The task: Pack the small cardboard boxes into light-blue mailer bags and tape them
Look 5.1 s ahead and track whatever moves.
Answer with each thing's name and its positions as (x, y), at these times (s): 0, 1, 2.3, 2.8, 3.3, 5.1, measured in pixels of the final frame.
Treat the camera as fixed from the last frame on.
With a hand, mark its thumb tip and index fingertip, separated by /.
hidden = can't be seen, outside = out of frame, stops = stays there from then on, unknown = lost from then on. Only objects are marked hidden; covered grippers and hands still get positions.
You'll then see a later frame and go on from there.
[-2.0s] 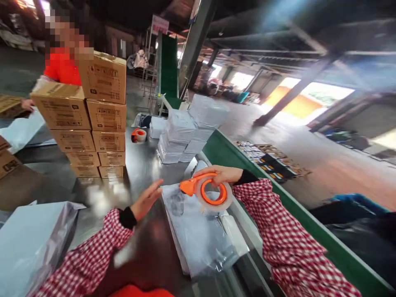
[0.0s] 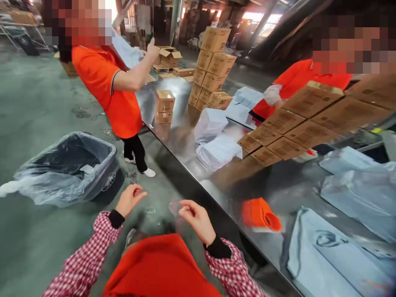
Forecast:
filled light-blue mailer bag: (218, 153) (218, 153) (223, 170) (234, 175) (248, 173) (230, 174)

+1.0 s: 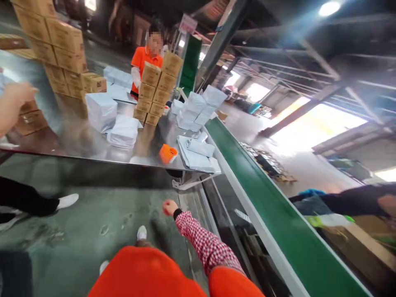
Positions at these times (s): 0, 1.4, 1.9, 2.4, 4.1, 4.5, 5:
filled light-blue mailer bag: (124, 132) (137, 143) (145, 141) (151, 134) (143, 142) (136, 143) (148, 137)

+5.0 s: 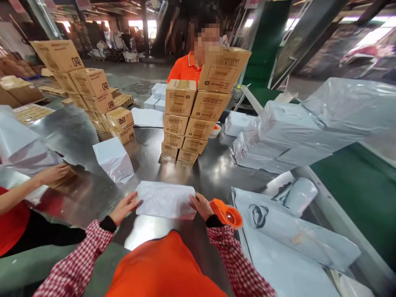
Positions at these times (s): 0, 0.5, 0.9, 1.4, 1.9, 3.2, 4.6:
filled light-blue mailer bag: (166, 200) (168, 200) (167, 197) (166, 198) (166, 198) (185, 197) (170, 206)
left hand: (139, 201)/(139, 195) (152, 191)/(151, 189) (149, 185)/(147, 188) (144, 182)/(141, 184) (149, 180)/(142, 185) (181, 180)/(174, 192) (154, 220)/(150, 224)

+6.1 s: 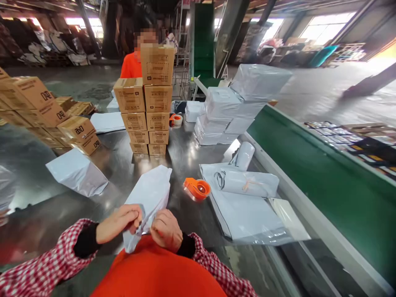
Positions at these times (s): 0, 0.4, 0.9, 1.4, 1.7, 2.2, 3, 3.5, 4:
filled light-blue mailer bag: (147, 202) (146, 209) (145, 210) (142, 206) (139, 205) (138, 201) (138, 207) (143, 198) (140, 200)
left hand: (143, 210)/(136, 222) (168, 197)/(156, 198) (166, 194)/(153, 202) (156, 196)/(144, 207) (149, 196)/(138, 208) (148, 189)/(143, 198) (144, 203)/(141, 208) (148, 195)/(145, 202) (146, 196)/(147, 203)
right hand: (150, 227)/(151, 231) (142, 232)/(146, 227) (154, 202)/(166, 181) unknown

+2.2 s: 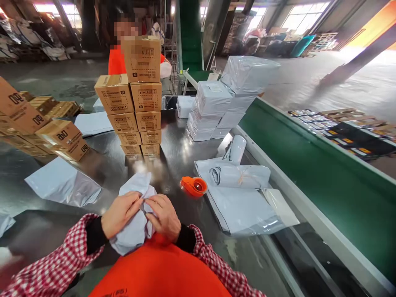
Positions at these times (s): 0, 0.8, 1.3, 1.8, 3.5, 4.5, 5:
filled light-blue mailer bag: (134, 213) (134, 218) (139, 209) (136, 210) (138, 211) (140, 210) (141, 217)
left hand: (143, 199)/(138, 209) (140, 213)/(137, 218) (144, 205)/(142, 212) (142, 207)/(144, 213) (139, 206)/(140, 210) (144, 203)/(149, 199) (146, 202)/(146, 204)
right hand: (146, 215)/(145, 203) (148, 215)/(152, 215) (152, 206)/(152, 206) (148, 211)/(148, 211) (162, 217)/(166, 221) unknown

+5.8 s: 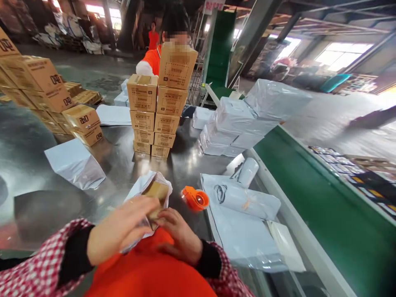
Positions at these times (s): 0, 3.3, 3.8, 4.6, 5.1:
filled light-blue mailer bag: (144, 206) (127, 233) stops
small cardboard box with barcode label: (155, 198) (150, 201) (146, 187) (156, 197) (166, 183)
left hand: (149, 226)/(155, 205) (140, 218)/(130, 199) (135, 200)/(133, 186) (139, 189)/(142, 181) (153, 172)/(154, 168)
right hand: (159, 243)/(156, 220) (172, 174)/(163, 182) unknown

